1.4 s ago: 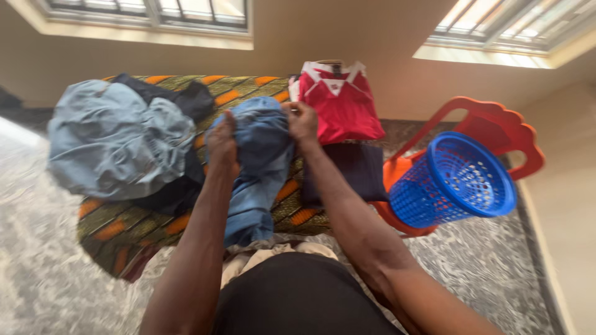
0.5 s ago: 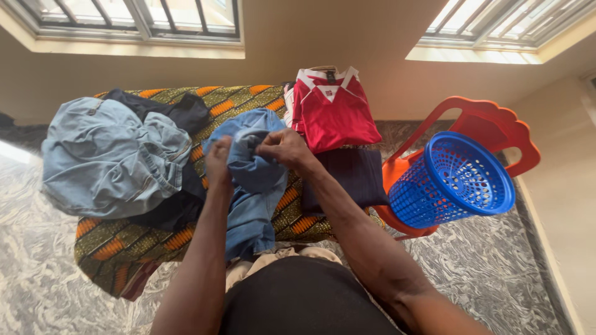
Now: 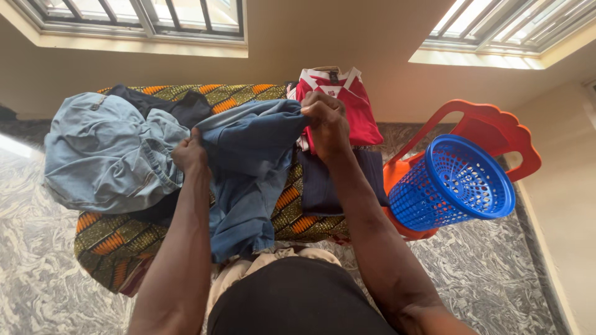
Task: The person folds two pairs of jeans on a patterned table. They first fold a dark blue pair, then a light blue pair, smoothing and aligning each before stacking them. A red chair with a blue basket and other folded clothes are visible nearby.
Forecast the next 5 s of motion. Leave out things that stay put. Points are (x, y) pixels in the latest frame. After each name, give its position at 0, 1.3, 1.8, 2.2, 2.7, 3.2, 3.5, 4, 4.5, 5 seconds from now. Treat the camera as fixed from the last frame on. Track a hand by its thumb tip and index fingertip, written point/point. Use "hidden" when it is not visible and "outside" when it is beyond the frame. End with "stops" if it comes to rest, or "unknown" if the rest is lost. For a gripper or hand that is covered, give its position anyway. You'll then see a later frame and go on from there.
medium blue jeans: (248, 167) (256, 179) (253, 178) (256, 178) (261, 174) (255, 179) (257, 179) (252, 184) (255, 181) (252, 173)
left hand: (195, 131)/(198, 146) (254, 143)/(246, 120) (254, 148)/(246, 142) (253, 145)/(256, 139) (255, 137)/(263, 138) (241, 129)/(252, 141) (257, 140)/(255, 140) (242, 144)/(248, 142) (242, 156)/(248, 156) (240, 158)/(254, 173)
right hand: (307, 110)/(308, 117) (264, 143)/(267, 125) (280, 120)/(284, 118) (287, 115)/(288, 116) (270, 140)/(273, 146) (296, 138)/(282, 137) (294, 124)/(277, 134) (270, 140)/(277, 146) (271, 166)/(275, 158) (267, 150)/(268, 152)

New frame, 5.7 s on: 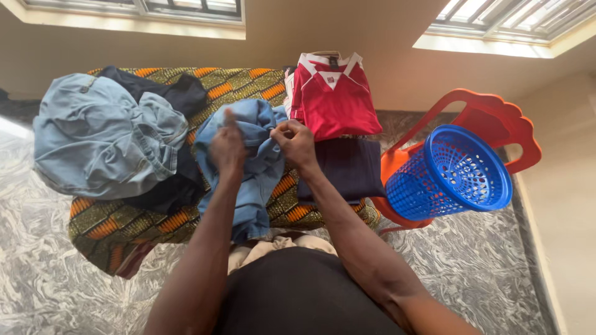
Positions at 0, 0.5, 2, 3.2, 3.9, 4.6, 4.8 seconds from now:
left hand: (233, 116)/(239, 140) (237, 108)/(243, 114) (219, 114)/(213, 132) (254, 115)/(251, 119) (240, 145)/(257, 149) (264, 130)/(238, 139) (241, 123)/(232, 133)
right hand: (277, 131)/(279, 132) (287, 127)/(286, 127) (294, 106)/(279, 105) (271, 145)/(275, 128) (259, 155)/(266, 143) (272, 139)/(273, 134) (269, 142)/(273, 132)

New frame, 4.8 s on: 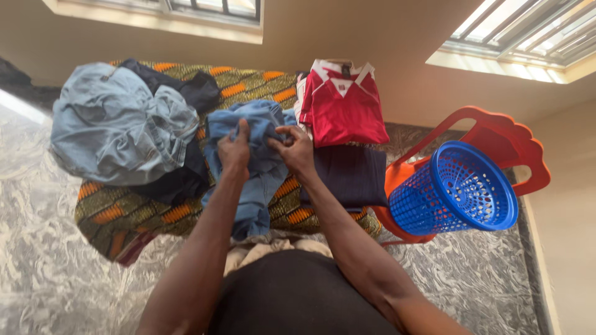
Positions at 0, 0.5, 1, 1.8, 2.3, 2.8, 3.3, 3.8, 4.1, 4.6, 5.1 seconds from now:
medium blue jeans: (253, 164) (257, 162) (243, 164) (241, 162) (251, 158) (254, 157) (255, 157) (252, 157) (250, 159) (251, 162) (251, 166)
left hand: (246, 119)/(236, 129) (222, 99)/(221, 115) (246, 127)/(231, 120) (258, 132)/(240, 121) (252, 121)/(249, 131) (226, 96)/(245, 102) (272, 122)/(266, 113) (249, 94)/(239, 116) (256, 109)/(247, 136) (231, 116)/(247, 120) (232, 139)/(244, 164)
right hand: (272, 140)/(277, 130) (293, 120)/(285, 120) (250, 128)/(255, 122) (261, 119)/(263, 117) (265, 126)/(272, 129) (279, 126)/(275, 126) (275, 129)/(281, 131) (267, 141)/(268, 141) (267, 139)/(267, 138) (264, 139)/(266, 125) (270, 133)/(270, 132)

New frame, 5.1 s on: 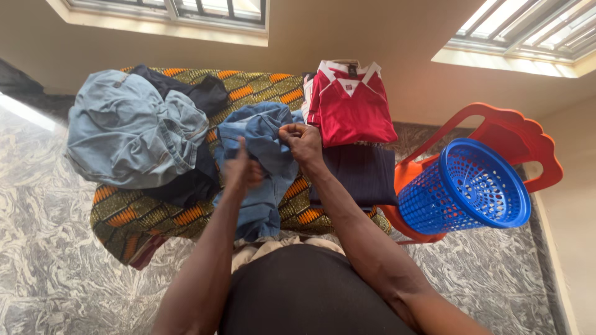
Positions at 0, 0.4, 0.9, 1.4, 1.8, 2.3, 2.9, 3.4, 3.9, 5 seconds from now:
medium blue jeans: (261, 166) (263, 161) (268, 163) (264, 165) (273, 150) (266, 154) (261, 162) (260, 164) (254, 165) (266, 161)
left hand: (242, 140)/(254, 165) (255, 124)/(249, 132) (262, 125)/(270, 140) (262, 134)/(264, 142) (227, 105)/(238, 118) (224, 95)/(206, 117) (238, 125)/(255, 136) (263, 143)/(260, 157) (274, 129)/(260, 119) (260, 111)/(264, 124)
right hand: (279, 132)/(279, 131) (275, 138)/(279, 117) (283, 137)/(287, 127) (284, 142)/(281, 136) (325, 104)/(322, 104) (304, 115)/(310, 119) (274, 140)/(277, 139) (293, 123)/(294, 118) (275, 132)/(279, 138) (293, 125)/(289, 125)

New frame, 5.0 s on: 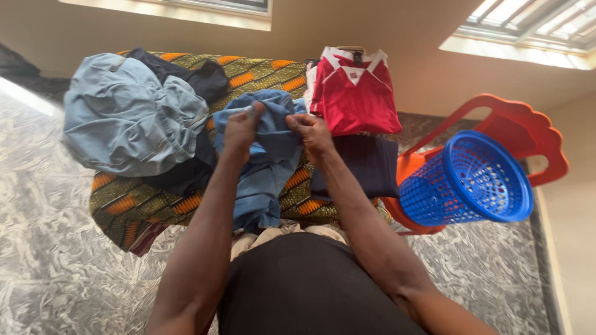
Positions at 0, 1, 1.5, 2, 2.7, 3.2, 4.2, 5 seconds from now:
left hand: (255, 105)/(260, 118) (254, 128)/(264, 131) (243, 119)/(255, 120) (247, 124)/(259, 137) (232, 94)/(263, 99) (257, 111)/(274, 118) (253, 128)/(257, 129) (275, 152)/(266, 133)
right hand: (290, 119)/(286, 119) (296, 130)/(299, 125) (297, 116)/(296, 122) (267, 142)/(275, 123) (299, 108)/(299, 95) (284, 123)/(299, 97) (275, 139)/(293, 128) (289, 129)/(279, 128)

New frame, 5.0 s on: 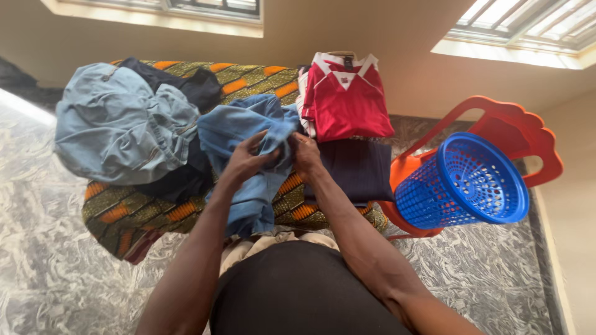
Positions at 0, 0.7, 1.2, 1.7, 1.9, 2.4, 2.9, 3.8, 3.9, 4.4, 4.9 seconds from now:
medium blue jeans: (253, 156) (249, 156) (249, 161) (255, 164) (255, 165) (251, 175) (244, 163) (261, 176) (258, 177) (268, 180) (267, 178)
left hand: (273, 154)/(265, 134) (240, 124)/(262, 129) (257, 155)/(260, 157) (215, 147)/(235, 146) (250, 158)/(253, 147) (239, 166)/(252, 166) (216, 128)/(233, 127) (238, 168)/(245, 178) (216, 152)/(218, 157) (253, 151)/(251, 154) (223, 144)/(238, 143)
right hand: (288, 130)/(279, 130) (270, 140)/(273, 130) (278, 148)/(284, 141) (276, 152)/(264, 161) (279, 137)/(270, 160) (270, 155)/(270, 147) (286, 161)/(284, 156) (273, 145)/(275, 144) (281, 149)/(270, 140) (296, 156)/(299, 158) (278, 158)/(285, 146)

